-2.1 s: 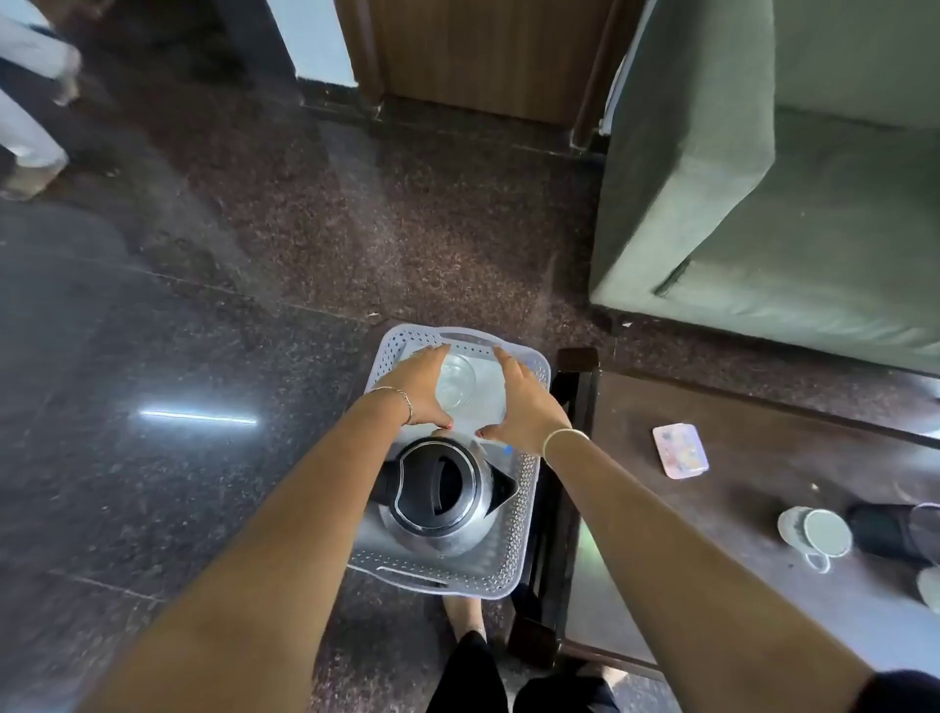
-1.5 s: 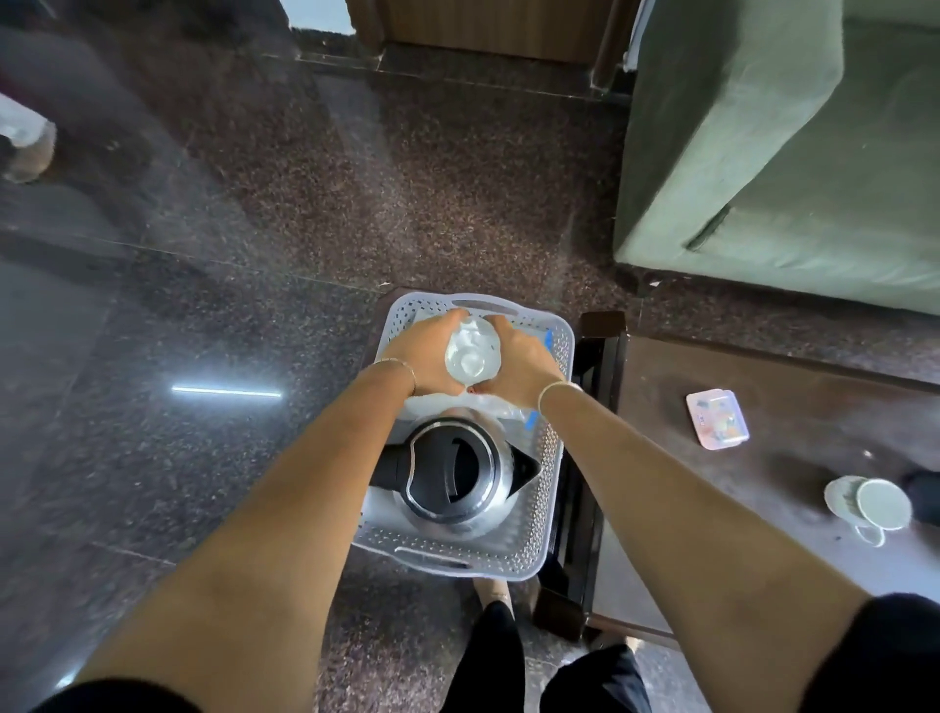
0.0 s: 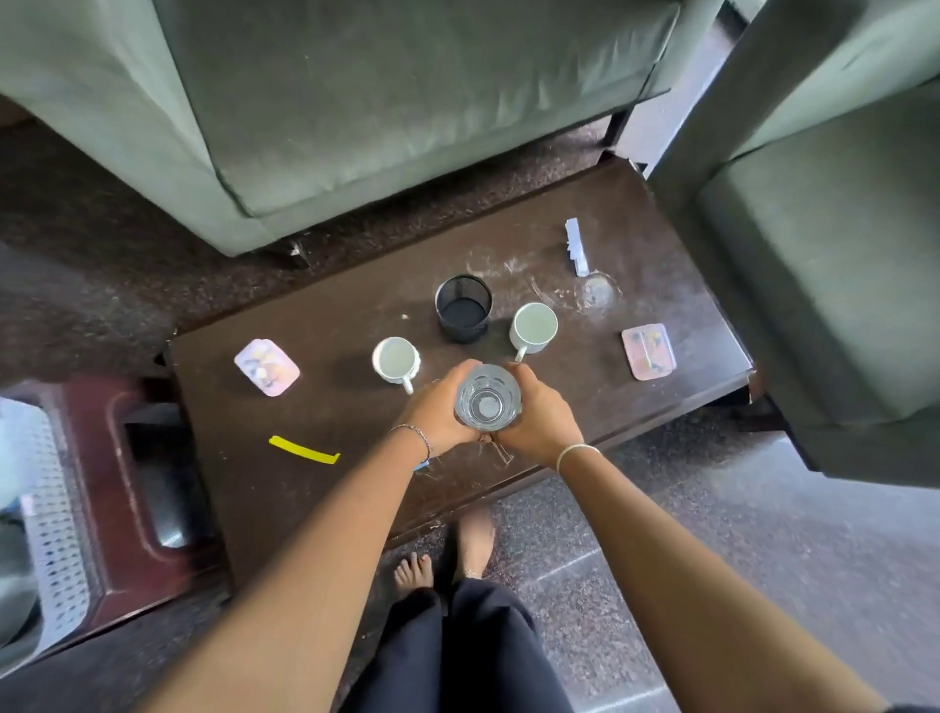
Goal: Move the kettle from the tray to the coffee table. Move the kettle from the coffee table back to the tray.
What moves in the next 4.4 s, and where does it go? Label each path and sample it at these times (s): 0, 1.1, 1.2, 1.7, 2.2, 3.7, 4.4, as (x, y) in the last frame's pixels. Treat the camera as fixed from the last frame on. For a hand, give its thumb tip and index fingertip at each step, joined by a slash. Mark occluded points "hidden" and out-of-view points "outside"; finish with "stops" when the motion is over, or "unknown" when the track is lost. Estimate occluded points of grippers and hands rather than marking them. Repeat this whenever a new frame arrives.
steel electric kettle: (13, 581) (13, 581) (13, 581) (13, 581) outside outside (229, 514)
left hand: (490, 438)/(486, 367) (426, 433)/(423, 379) (387, 438)/(381, 389) outside outside outside outside
right hand: (478, 426)/(497, 373) (439, 425)/(468, 351) (402, 423)/(433, 352) (11, 611)/(4, 529) outside outside outside

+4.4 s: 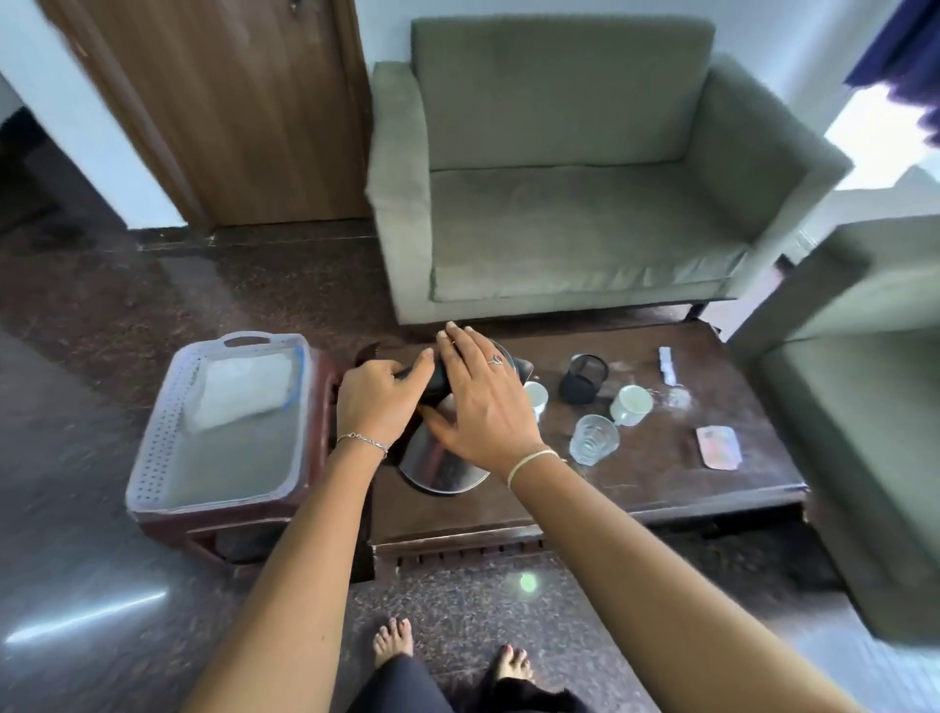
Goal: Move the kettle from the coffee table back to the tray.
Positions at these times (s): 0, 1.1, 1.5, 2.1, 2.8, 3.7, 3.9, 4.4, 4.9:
steel electric kettle: (445, 426) (523, 433) (526, 432) (527, 433) (527, 436) (529, 435) stops
left hand: (426, 350)/(407, 402) (576, 368)/(543, 390) (585, 371)/(549, 388) (587, 374)/(552, 387) (585, 382)/(550, 396) (584, 381)/(547, 394) (583, 380)/(545, 394) (574, 378)/(541, 397) (562, 372)/(529, 402)
right hand: (424, 404)/(448, 335) (555, 395)/(589, 372) (566, 394)/(596, 373) (567, 396)/(596, 378) (566, 402)/(593, 386) (565, 402)/(592, 383) (565, 399)/(592, 381) (564, 406)/(590, 383) (562, 403)/(584, 375)

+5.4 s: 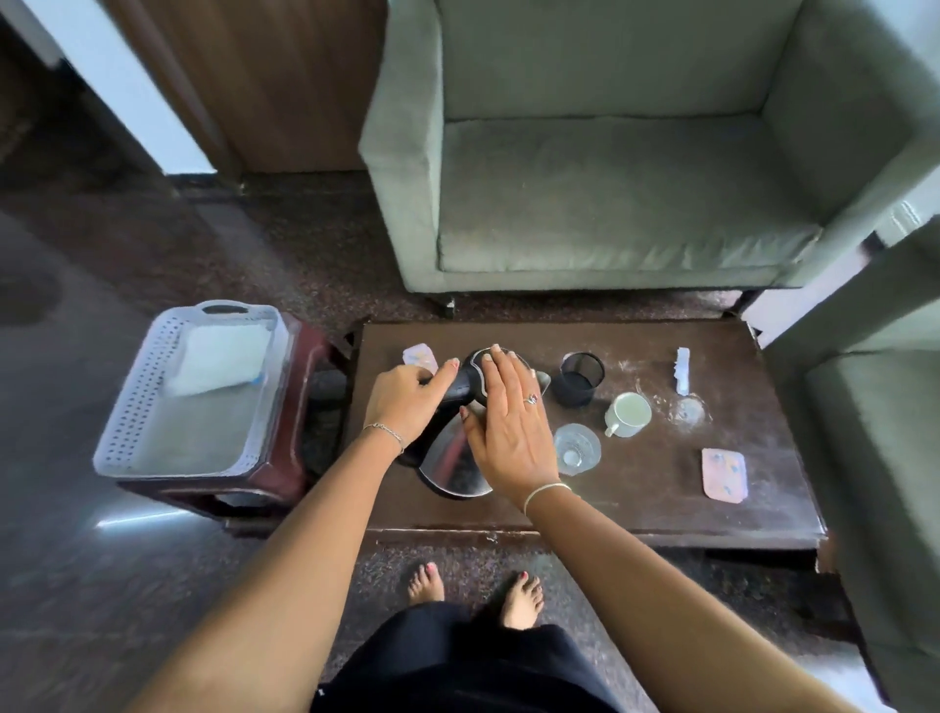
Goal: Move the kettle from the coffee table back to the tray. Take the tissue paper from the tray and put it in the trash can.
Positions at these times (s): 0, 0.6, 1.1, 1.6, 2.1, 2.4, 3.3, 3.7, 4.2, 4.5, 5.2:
steel electric kettle: (460, 434) (303, 379) (164, 370) (154, 389) (162, 409) stops
clear zip bag with blue seal: (223, 360) (223, 360) (223, 360) (223, 360) (223, 360) (223, 360) (223, 360) (223, 360) (226, 353) (218, 343) (218, 263)
stack of white tissues: (220, 359) (220, 359) (220, 359) (220, 359) (220, 359) (220, 359) (220, 359) (220, 359) (222, 355) (213, 346) (220, 266)
left hand: (455, 360)/(427, 409) (247, 323)/(248, 375) (91, 316)/(104, 360) (82, 345)/(94, 383) (100, 379)/(108, 404) (98, 379)/(111, 402) (207, 318)/(211, 320) (249, 360)/(243, 348) (253, 370)/(252, 368) (234, 354)/(238, 353) (170, 265)/(173, 270)
right hand: (472, 409)/(490, 359) (370, 343)/(386, 332) (232, 316)/(216, 336) (218, 341)/(224, 353) (216, 367)/(228, 376) (214, 374)/(224, 382) (258, 341)/(260, 339) (272, 346)/(286, 336) (274, 349)/(287, 341) (273, 348)/(285, 342) (225, 262)/(229, 257)

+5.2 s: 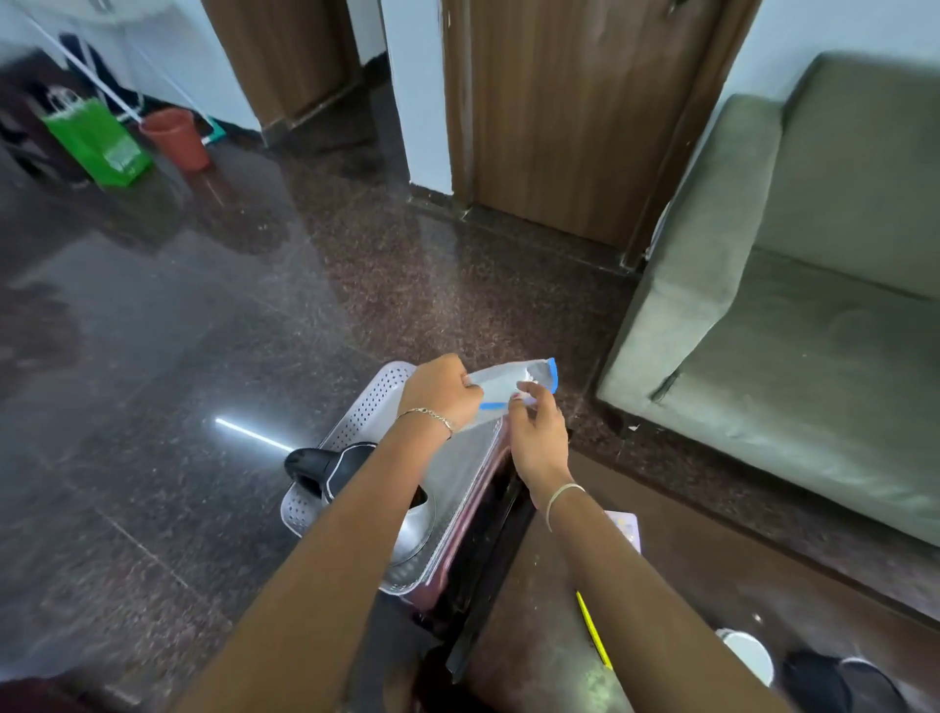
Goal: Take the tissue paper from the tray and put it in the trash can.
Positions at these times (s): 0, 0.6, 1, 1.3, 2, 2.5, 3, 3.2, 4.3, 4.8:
clear zip bag with blue seal: (502, 387) (506, 426) (471, 457) (471, 443) (503, 417) (478, 400) (444, 383) (443, 391) (430, 436) (428, 439)
stack of white tissues: (499, 387) (495, 427) (457, 465) (460, 451) (534, 430) (627, 412) (622, 355) (553, 350) (467, 378) (463, 386)
left hand: (466, 385)/(463, 386) (483, 465)/(472, 469) (423, 441)/(405, 408) (399, 419)/(422, 421) (425, 388)/(433, 386) (405, 386)/(412, 382) (371, 374)/(373, 374) (375, 369)/(381, 368) (390, 413)/(392, 386) (434, 412)/(432, 447)
right hand: (516, 397)/(515, 384) (539, 459)/(569, 402) (520, 492)/(525, 433) (512, 481)/(511, 439) (564, 433)/(570, 426) (647, 413)/(651, 401) (633, 377)/(646, 368) (568, 372)/(576, 362) (479, 403)/(489, 400) (472, 409)/(484, 408)

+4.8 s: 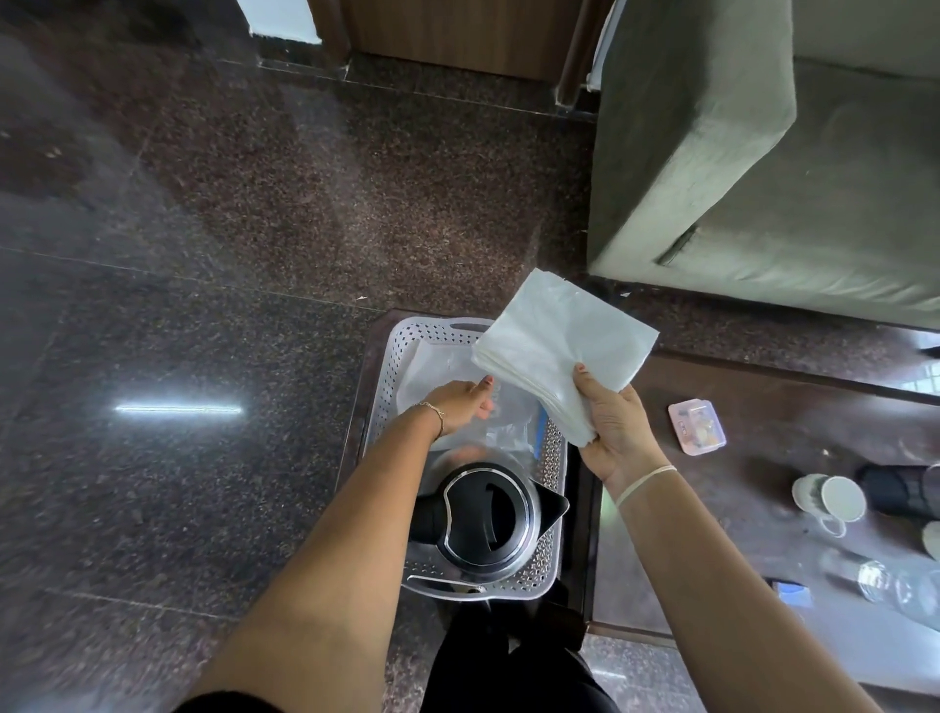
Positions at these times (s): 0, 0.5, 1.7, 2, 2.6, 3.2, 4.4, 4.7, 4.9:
stack of white tissues: (564, 347) (618, 358) outside outside outside outside outside outside outside
black mesh bin: (900, 491) (900, 491) (900, 491) (900, 491) (900, 491) (900, 491) outside outside outside
left hand: (494, 377)/(497, 415) (527, 288)/(550, 335) outside outside outside outside outside outside outside
right hand: (569, 368)/(570, 356) (627, 380)/(629, 366) outside outside outside outside outside outside outside

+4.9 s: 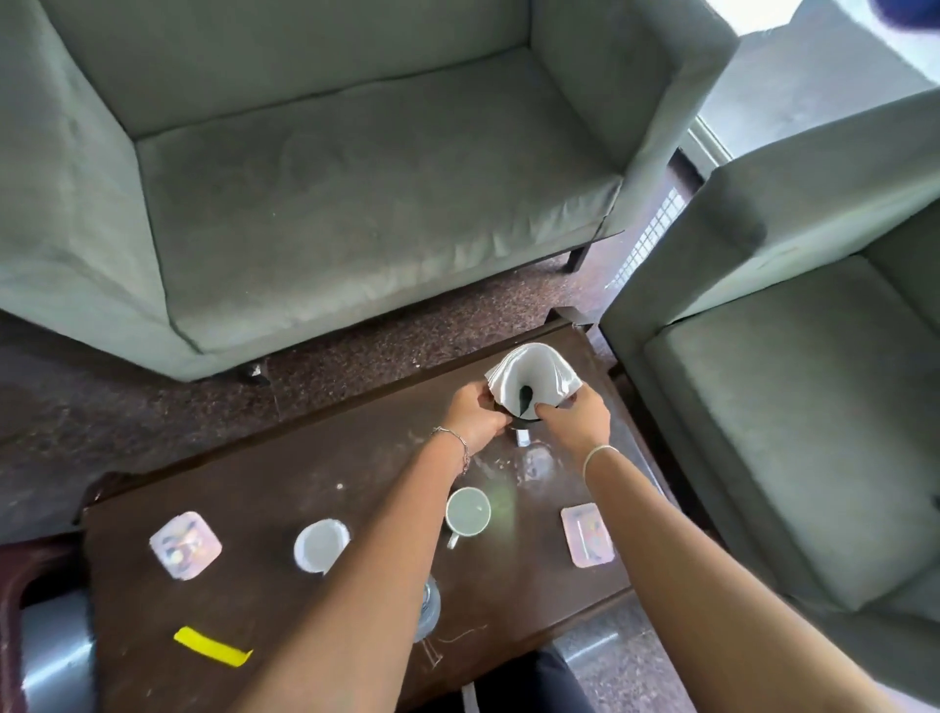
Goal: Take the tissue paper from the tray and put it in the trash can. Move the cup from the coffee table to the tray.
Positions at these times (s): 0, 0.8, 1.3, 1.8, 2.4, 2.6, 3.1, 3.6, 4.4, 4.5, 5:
clear drinking glass: (427, 607) (427, 607) (427, 607) (427, 607) (412, 600) (421, 594) (413, 563) (410, 521) (401, 523) stops
stack of white tissues: (532, 378) (570, 358) stops
black mesh bin: (524, 409) (557, 388) (551, 383) stops
left hand: (506, 425)/(512, 396) (552, 402)/(554, 376) (548, 406)/(545, 378) (469, 495)/(462, 463) (414, 649)/(379, 573) (423, 636)/(395, 558) (414, 605)/(397, 537) (409, 555)/(391, 494) (348, 570)/(293, 539) (351, 563)/(289, 533) (339, 561)/(305, 532)
right hand: (541, 408)/(551, 393) (576, 383)/(586, 370) (569, 399)/(593, 367) (525, 483)/(535, 456) (415, 636)/(428, 574) (412, 633)/(421, 562) (409, 590)/(408, 539) (411, 540)/(409, 494) (436, 571)/(466, 509) (434, 573)/(467, 512) (437, 543)/(493, 493)

